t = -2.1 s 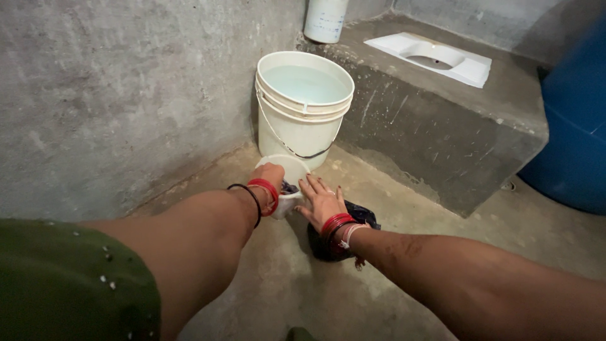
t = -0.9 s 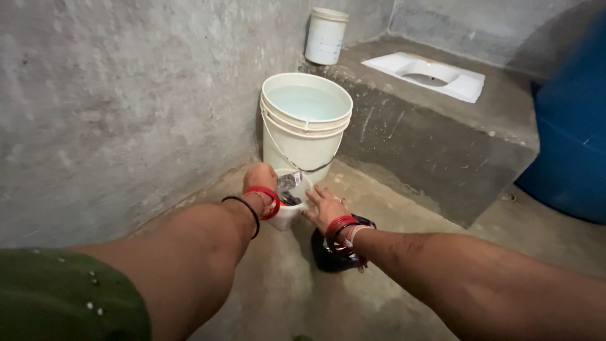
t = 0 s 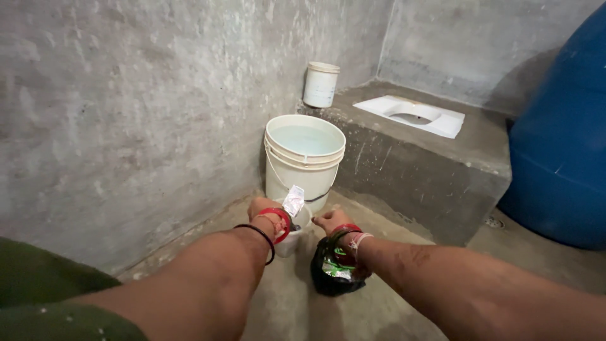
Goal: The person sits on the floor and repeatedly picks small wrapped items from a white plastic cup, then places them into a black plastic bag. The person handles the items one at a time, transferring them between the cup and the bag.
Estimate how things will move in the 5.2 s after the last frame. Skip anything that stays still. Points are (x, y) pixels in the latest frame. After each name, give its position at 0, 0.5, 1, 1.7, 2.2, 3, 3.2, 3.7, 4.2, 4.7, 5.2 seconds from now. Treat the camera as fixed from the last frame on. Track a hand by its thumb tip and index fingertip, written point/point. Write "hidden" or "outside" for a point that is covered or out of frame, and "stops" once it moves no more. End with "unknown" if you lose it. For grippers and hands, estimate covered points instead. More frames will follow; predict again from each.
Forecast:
silver foil sachet: (294, 200) (311, 203) (319, 209) (331, 218) (336, 223) (345, 230) (347, 231) (352, 239) (355, 249) (357, 257) (350, 253)
left hand: (276, 204)/(280, 209) (290, 209)/(298, 214) (294, 213)/(306, 219) (315, 223)/(315, 226) (323, 230)/(324, 230) (329, 234)/(330, 239) (331, 234)/(332, 239) (339, 246)/(336, 248) (344, 258)/(339, 260) stops
right hand: (315, 219)/(321, 221) (324, 212)/(327, 215) (325, 222)/(338, 227) (337, 231)/(348, 233) (342, 247)/(349, 247) (349, 248)/(362, 252) (353, 245)/(361, 251) (360, 255)/(369, 258) (364, 263)/(372, 267) (366, 270)/(371, 274) (370, 270)/(373, 272)

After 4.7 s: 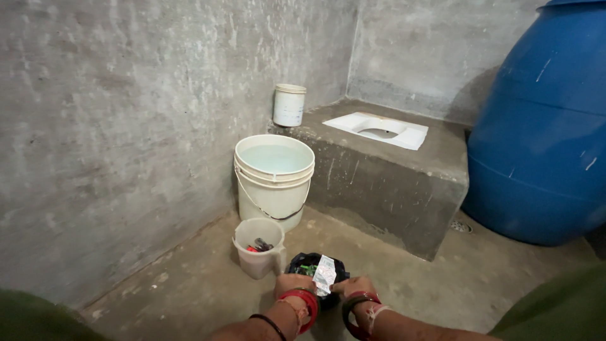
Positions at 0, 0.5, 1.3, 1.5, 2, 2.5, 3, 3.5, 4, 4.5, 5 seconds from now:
left hand: (311, 279)/(307, 280) (308, 278)/(304, 279) (310, 270)/(305, 270) (312, 266)/(307, 266) (313, 262)/(308, 261) (320, 270)/(316, 270) (334, 279)/(328, 281) (336, 289)/(330, 290) (336, 286)/(329, 287) (330, 276)/(328, 274) (328, 278)/(330, 264)
right hand: (333, 287)/(338, 290) (336, 287)/(340, 289) (333, 295)/(339, 288) (334, 295)/(340, 288) (335, 293)/(343, 288) (338, 296)/(346, 285) (346, 292)/(349, 282) (346, 298)/(349, 285) (346, 293)/(350, 281) (343, 292)/(351, 271) (337, 292)/(345, 267)

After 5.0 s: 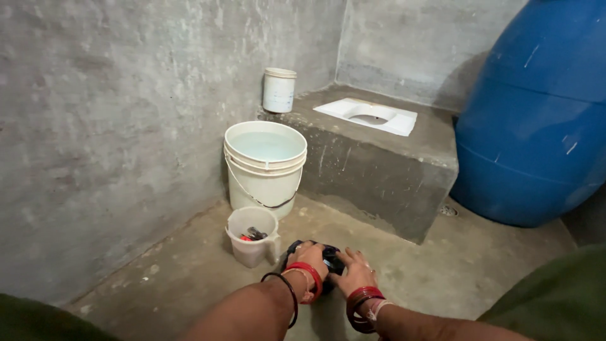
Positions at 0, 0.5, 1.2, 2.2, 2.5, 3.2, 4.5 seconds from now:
left hand: (322, 263)/(323, 249) (313, 267)/(312, 251) (312, 266)/(309, 240) (282, 252)/(273, 226) (276, 243)/(267, 221) (254, 230)/(252, 221) (258, 227)/(256, 225)
right hand: (330, 277)/(338, 252) (324, 274)/(329, 254) (322, 268)/(331, 247) (293, 249)/(304, 226) (288, 242)/(296, 220) (274, 234)/(274, 217) (264, 240)/(269, 226)

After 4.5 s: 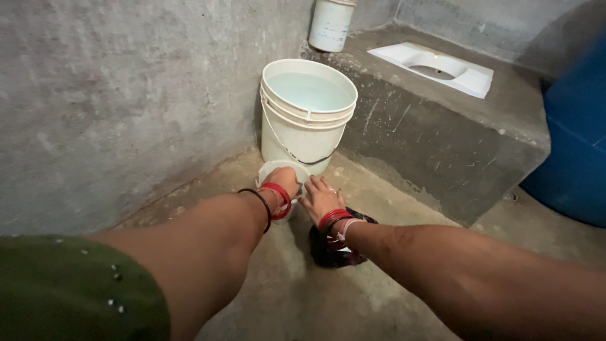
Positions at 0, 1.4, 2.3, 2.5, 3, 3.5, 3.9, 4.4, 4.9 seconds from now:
small white printed sachet: hidden (296, 167) (310, 170) (314, 174) (321, 184) (329, 192) (340, 196) (354, 205) (365, 215)
left hand: (295, 184)/(292, 181) (275, 161)/(282, 161) (284, 169)/(293, 165) (286, 177)/(296, 168) (298, 187)/(305, 179) (303, 190)/(312, 190) (307, 189)/(323, 192) (332, 196)/(337, 199) (342, 220)/(351, 210)
right hand: (301, 199)/(307, 184) (311, 172)/(317, 179) (322, 184)/(334, 208) (327, 188)/(332, 210) (336, 196)/(349, 219) (340, 209)/(349, 227) (349, 213)/(358, 230) (363, 220)/(375, 235) (377, 227)/(388, 241)

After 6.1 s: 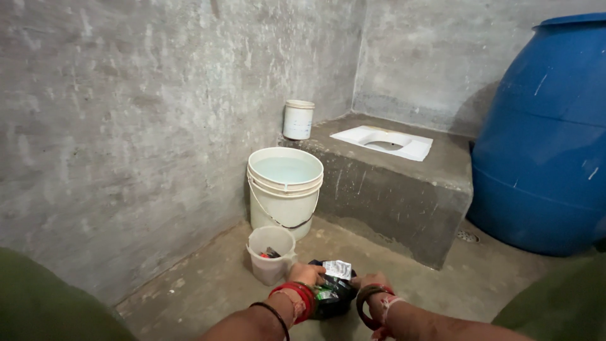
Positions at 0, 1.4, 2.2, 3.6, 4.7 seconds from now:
left hand: (323, 280)/(326, 271) (336, 284)/(334, 283) (338, 280)/(337, 282) (324, 268)/(325, 258) (307, 265)/(305, 234)
right hand: (351, 289)/(357, 288) (356, 295)/(357, 291) (353, 290)/(355, 286) (345, 280)/(348, 264) (321, 266)/(335, 237)

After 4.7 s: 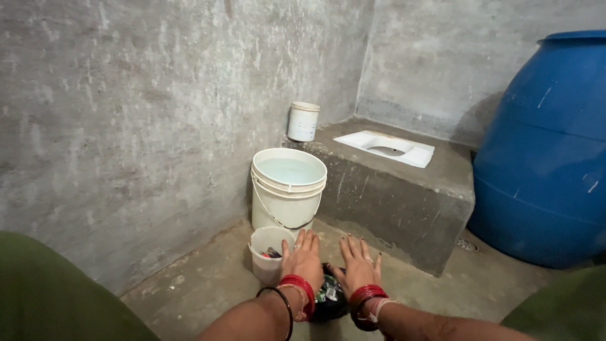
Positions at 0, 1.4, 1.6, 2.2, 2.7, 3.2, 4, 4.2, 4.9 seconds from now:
left hand: (315, 265)/(314, 234) (305, 243)/(291, 213) (299, 242)/(283, 214) (274, 242)/(274, 235) (270, 243)/(272, 242) (271, 245)/(273, 243) (271, 236)/(274, 238) stops
right hand: (329, 266)/(344, 237) (306, 241)/(320, 219) (300, 242)/(312, 222) (287, 245)/(297, 226) (289, 252)/(291, 232) stops

